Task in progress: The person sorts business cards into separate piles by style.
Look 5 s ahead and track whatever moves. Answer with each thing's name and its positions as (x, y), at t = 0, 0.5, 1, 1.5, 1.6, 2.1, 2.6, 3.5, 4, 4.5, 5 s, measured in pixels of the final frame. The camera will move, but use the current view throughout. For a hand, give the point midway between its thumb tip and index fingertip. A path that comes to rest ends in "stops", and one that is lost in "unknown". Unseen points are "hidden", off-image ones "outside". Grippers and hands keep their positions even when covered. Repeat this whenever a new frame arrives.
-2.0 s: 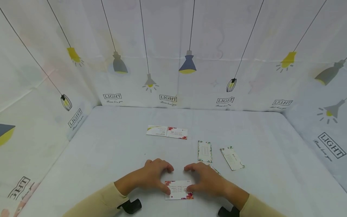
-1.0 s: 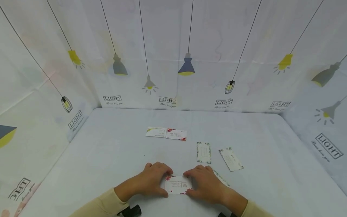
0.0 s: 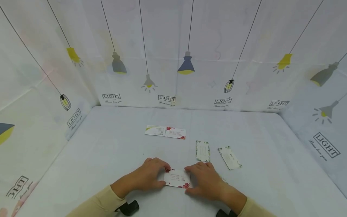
red floral business card: (177, 178) (177, 161) (177, 135) (176, 132) (176, 131) (175, 130) (175, 130) (177, 128) stops
left hand: (172, 175) (172, 159) (174, 136) (175, 131) (175, 131) (174, 131) (173, 131) (180, 132) (197, 143) (202, 146) (198, 145)
right hand: (189, 177) (190, 161) (189, 138) (188, 133) (187, 133) (186, 132) (186, 132) (191, 134) (206, 147) (210, 150) (213, 147)

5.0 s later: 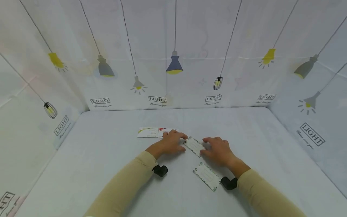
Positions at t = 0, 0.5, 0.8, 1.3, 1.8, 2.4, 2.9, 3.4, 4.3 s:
green leaf-bordered business card: (195, 146) (195, 146) (195, 142) (192, 134) (190, 133) stops
left hand: (191, 144) (193, 142) (193, 140) (189, 133) (188, 133) (187, 133) (191, 133) (208, 144) (215, 149)
right hand: (205, 145) (204, 146) (205, 141) (201, 134) (199, 132) (198, 132) (205, 134) (224, 148) (223, 152)

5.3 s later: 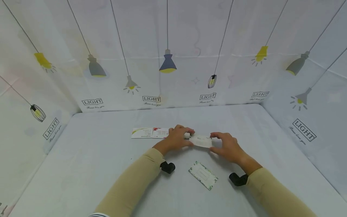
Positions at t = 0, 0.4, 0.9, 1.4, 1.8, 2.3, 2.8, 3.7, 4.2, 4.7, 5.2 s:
cream business card with leafy corners: (201, 141) (191, 135) (186, 133) (185, 133) (185, 133) (184, 133) (184, 133) (184, 133) (184, 133) (184, 133) hidden
green leaf-bordered business card: (203, 175) (203, 175) (203, 175) (203, 175) (203, 175) (203, 175) (202, 174) (199, 164) (191, 147) (185, 138) (184, 134)
left hand: (198, 138) (190, 134) (184, 132) (183, 132) (184, 132) (193, 146) (199, 167) (192, 161) (185, 146) (182, 137) (180, 132)
right hand: (213, 140) (204, 134) (198, 132) (197, 132) (196, 132) (203, 142) (206, 166) (208, 164) (201, 147) (195, 136) (194, 132)

